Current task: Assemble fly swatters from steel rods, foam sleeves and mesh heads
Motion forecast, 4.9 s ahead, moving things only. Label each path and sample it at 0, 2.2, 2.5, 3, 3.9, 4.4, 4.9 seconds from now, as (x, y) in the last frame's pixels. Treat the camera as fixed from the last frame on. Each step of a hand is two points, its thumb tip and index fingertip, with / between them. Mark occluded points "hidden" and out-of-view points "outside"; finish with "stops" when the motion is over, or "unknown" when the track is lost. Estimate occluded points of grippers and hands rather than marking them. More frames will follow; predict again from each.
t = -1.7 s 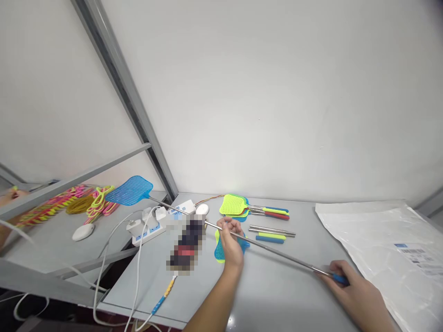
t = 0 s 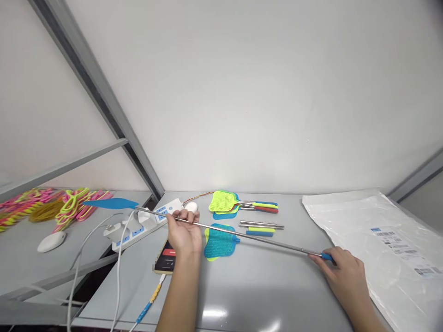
blue telescopic fly swatter: (208, 227) (250, 245) (248, 244) (242, 232) (239, 198) (241, 201) (243, 201)
left hand: (167, 212)/(179, 214) (214, 235)/(234, 232) (211, 231)/(229, 227) (237, 222)/(253, 221) (225, 249)/(231, 245) (230, 249)/(236, 245) (227, 246)/(230, 239)
right hand: (312, 256)/(323, 259) (289, 265)/(299, 274) (276, 257)/(283, 267) (254, 252)/(252, 249) (253, 200)/(249, 202) (254, 201)/(252, 201) (255, 222)/(253, 214)

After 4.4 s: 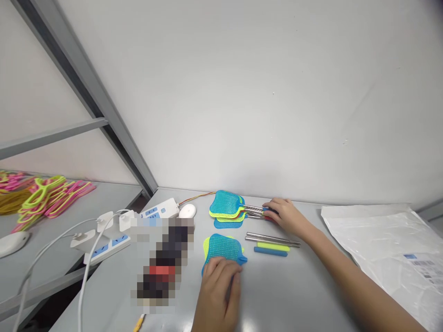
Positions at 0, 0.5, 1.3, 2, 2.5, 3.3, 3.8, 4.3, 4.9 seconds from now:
blue mesh swatter head: (224, 254) (224, 254) (229, 253) (240, 277) (270, 325) (269, 323) (268, 323) (267, 331) (222, 321)
steel rod: (272, 242) (272, 242) (273, 240) (272, 236) (281, 236) (386, 320) (345, 331) (300, 311) (280, 295)
left hand: (238, 279)/(245, 274) (232, 273)/(236, 261) (242, 280)/(235, 255) (217, 282)/(227, 278) (277, 299)/(272, 296) (278, 300)/(264, 303) (277, 298)/(265, 298) (266, 291)/(265, 308) (248, 285)/(237, 298)
right hand: (266, 210)/(262, 209) (268, 239)/(264, 228) (304, 248)/(297, 241) (296, 248)/(297, 247) (304, 244)/(305, 249) (436, 298)/(411, 297) (364, 315)/(369, 312) (301, 316)/(288, 310) (286, 303)/(283, 302)

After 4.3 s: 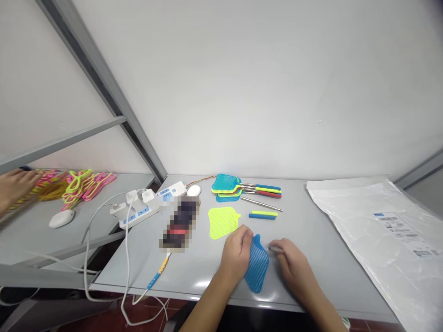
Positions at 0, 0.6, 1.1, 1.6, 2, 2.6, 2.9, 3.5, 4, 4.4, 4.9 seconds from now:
blue mesh swatter head: (256, 264) (223, 259) (225, 256) (224, 255) (217, 242) (210, 246) (210, 247) (213, 245) stops
steel rod: (280, 250) (267, 244) (267, 244) (266, 248) (269, 245) (273, 243) (254, 227) (287, 213) (306, 213) (312, 203) (306, 206)
blue foam sleeve: (262, 217) (262, 217) (262, 217) (262, 217) (262, 217) (262, 217) (259, 219) (269, 213) (270, 210) (279, 224) (282, 231)
left hand: (252, 232)/(253, 245) (239, 230)/(232, 240) (240, 233)/(234, 240) (239, 235)/(234, 243) (251, 241)/(249, 242) (235, 245)/(237, 245) (236, 248)/(236, 247) (268, 216)/(268, 212) (268, 210)/(275, 219) (282, 223)/(281, 231) (286, 229)/(283, 235)
right hand: (279, 250)/(271, 248) (270, 246)/(269, 247) (269, 246)/(269, 248) (268, 249)/(268, 249) (266, 247)/(268, 248) (268, 242)/(275, 243) (252, 222)/(251, 219) (271, 212)/(268, 211) (286, 210)/(278, 208) (305, 197)/(296, 210) (298, 199)/(295, 214)

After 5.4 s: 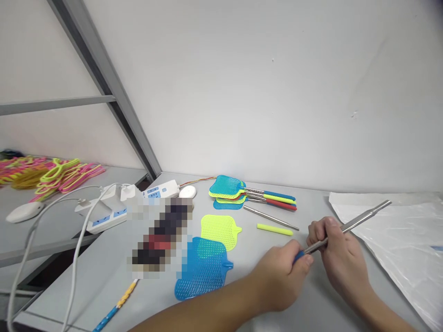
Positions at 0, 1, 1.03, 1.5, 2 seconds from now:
steel rod: (344, 229) (315, 235) (315, 234) (321, 240) (330, 247)
left hand: (310, 258)/(304, 270) (304, 254)/(305, 268) (304, 255)/(305, 269) (305, 257)/(306, 266) (320, 264)/(320, 269)
right hand: (327, 220)/(323, 242) (325, 217)/(316, 225) (324, 218)/(316, 226) unknown

